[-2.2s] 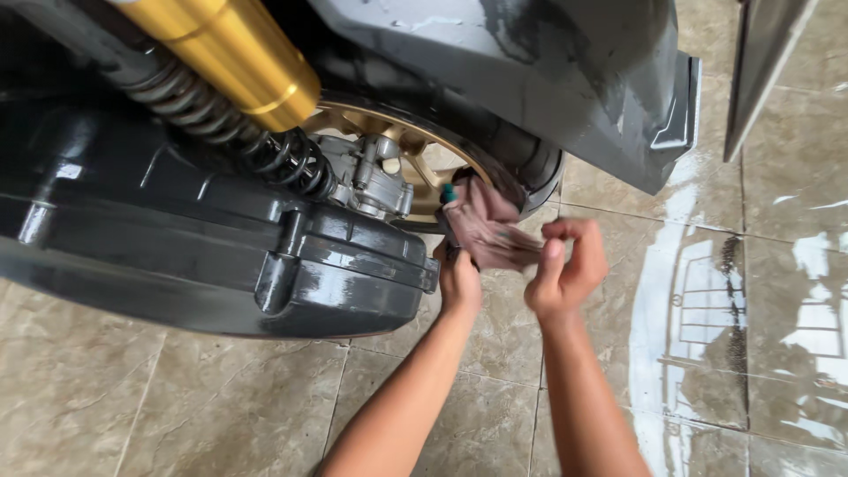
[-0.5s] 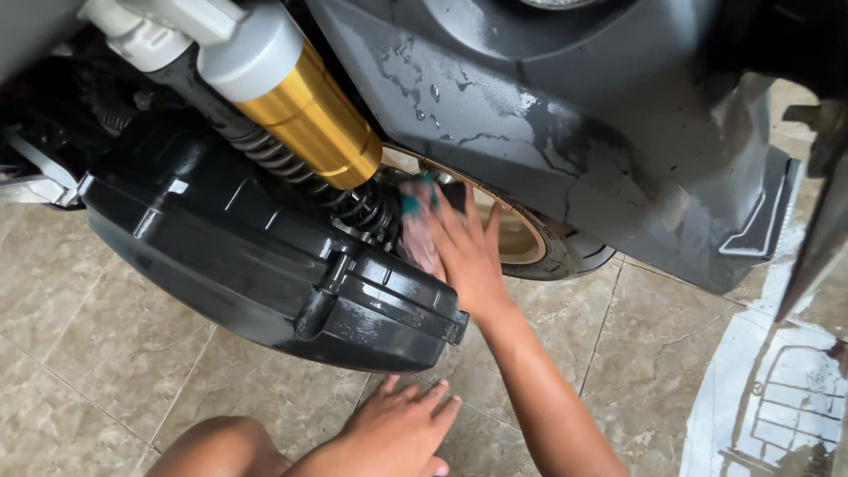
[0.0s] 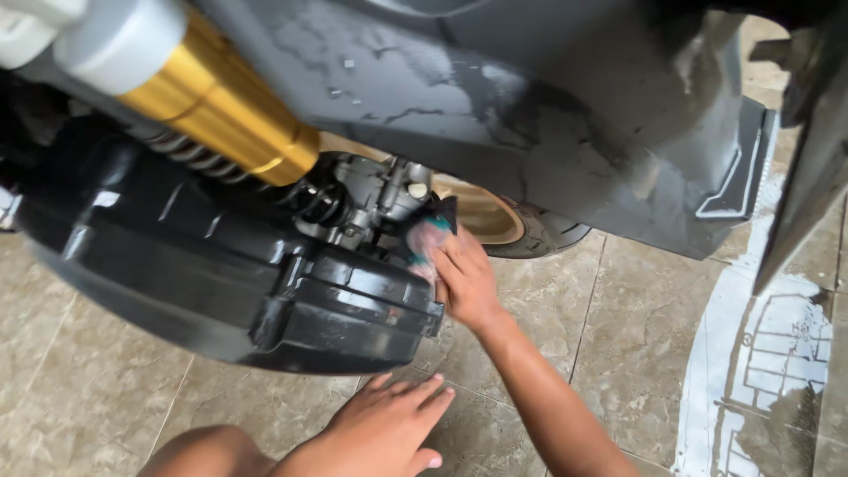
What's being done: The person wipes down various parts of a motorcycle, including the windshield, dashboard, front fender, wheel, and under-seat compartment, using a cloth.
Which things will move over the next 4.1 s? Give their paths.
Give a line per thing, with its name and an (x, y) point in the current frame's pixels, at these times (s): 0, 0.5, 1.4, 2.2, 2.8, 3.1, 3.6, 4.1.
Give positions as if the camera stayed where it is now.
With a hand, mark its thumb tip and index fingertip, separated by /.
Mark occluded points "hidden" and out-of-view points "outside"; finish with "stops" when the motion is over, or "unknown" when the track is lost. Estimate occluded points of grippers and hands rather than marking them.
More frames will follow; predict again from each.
pink, teal and black cloth: (428, 238) (425, 254) (463, 221) (461, 330) outside outside hidden hidden
left hand: (431, 466)/(446, 391) (431, 447)/(439, 380) (429, 447)/(438, 376) outside/(461, 424) outside outside unknown
right hand: (435, 264)/(422, 238) (439, 270)/(426, 242) (460, 238)/(456, 224) (470, 319)/(472, 310) outside outside unknown

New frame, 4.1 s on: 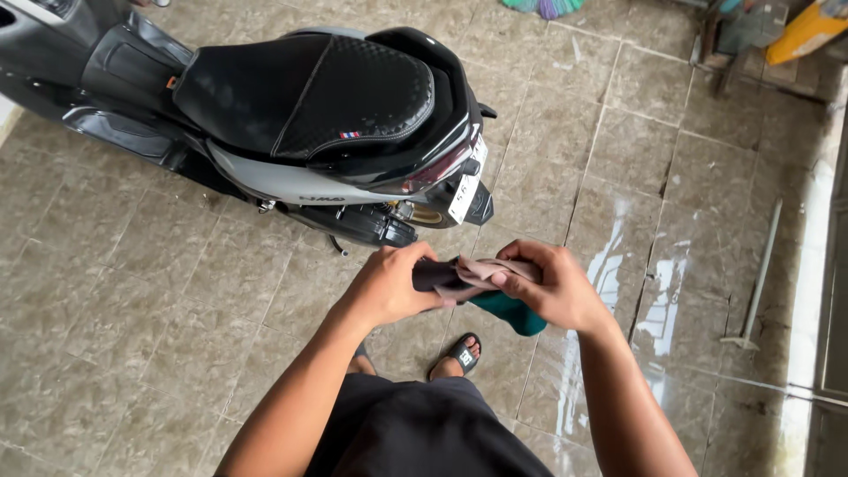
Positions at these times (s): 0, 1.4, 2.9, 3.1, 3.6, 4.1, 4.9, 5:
pink, teal and black cloth: (477, 285) (393, 395) (326, 402) (341, 372) (413, 372) (402, 367) (381, 391) (390, 393)
left hand: (445, 303)/(428, 265) (388, 425)/(393, 372) (309, 427)/(322, 370) (323, 376)/(364, 314) (397, 373)/(422, 335) (388, 348)/(389, 334) (359, 358)/(387, 359) (348, 352)/(370, 354)
right hand: (493, 281)/(497, 270) (411, 406)/(409, 386) (345, 422)/(333, 383) (363, 365)/(347, 335) (416, 377)/(421, 360) (389, 407)/(401, 386) (391, 391)/(401, 374) (407, 400)/(410, 379)

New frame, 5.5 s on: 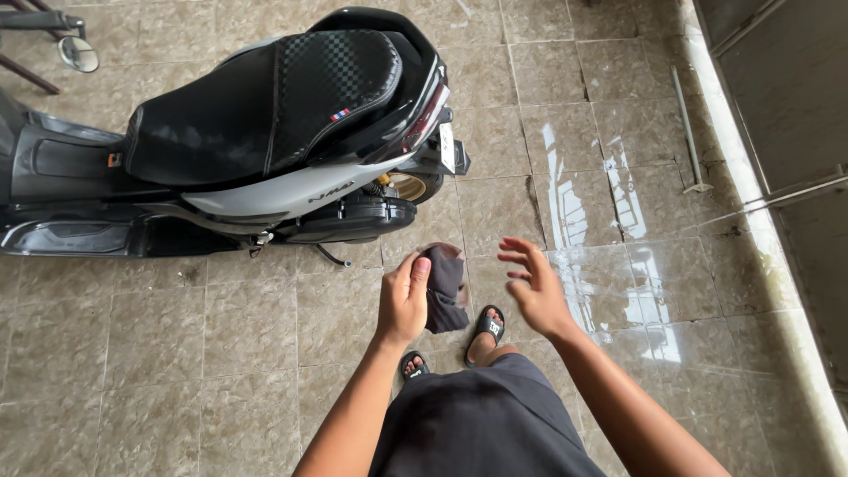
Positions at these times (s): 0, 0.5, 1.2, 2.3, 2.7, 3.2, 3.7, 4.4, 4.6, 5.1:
pink, teal and black cloth: (443, 288) (454, 285) (516, 227) (526, 178) (540, 151) (470, 158) (454, 152) (461, 156) (462, 140) (489, 139)
black motorcycle seat: (262, 109) (262, 109) (262, 109) (381, 64) (383, 79) stops
left hand: (425, 259)/(431, 266) (383, 246)/(401, 239) (533, 269)/(530, 245) (421, 110)/(420, 87) (483, 140)/(480, 131) (455, 145)/(452, 143) (466, 135)/(467, 124) (449, 128)/(454, 109) (446, 163)/(456, 148) (481, 149)/(480, 155)
right hand: (512, 285)/(502, 238) (485, 297)/(476, 290) (561, 211)/(517, 211) (544, 174)/(531, 167) (555, 154)/(543, 144) (525, 165)/(524, 140) (542, 197)/(539, 187) (539, 200)/(533, 194) (536, 208)/(531, 203) (531, 174)/(530, 161)

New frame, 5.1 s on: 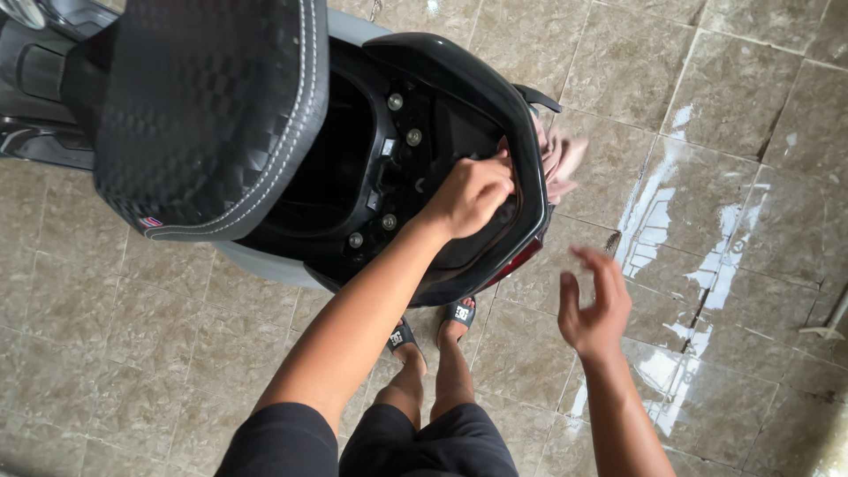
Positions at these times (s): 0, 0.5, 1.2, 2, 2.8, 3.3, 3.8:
pink, teal and black cloth: (530, 172) (438, 149) (481, 107) (450, 240) (511, 251) (574, 182) (586, 207)
left hand: (502, 190)/(506, 194) (400, 261)/(407, 260) (402, 300)/(391, 273) (406, 286)/(385, 256) (395, 282)/(381, 259) (361, 339)/(358, 328) (522, 296)/(511, 287)
right hand: (569, 268)/(576, 248) (471, 118)/(461, 54) (468, 132)/(498, 84) (481, 232)/(462, 206) (548, 219)/(555, 203) (562, 180)/(563, 157) (561, 232)/(573, 206)

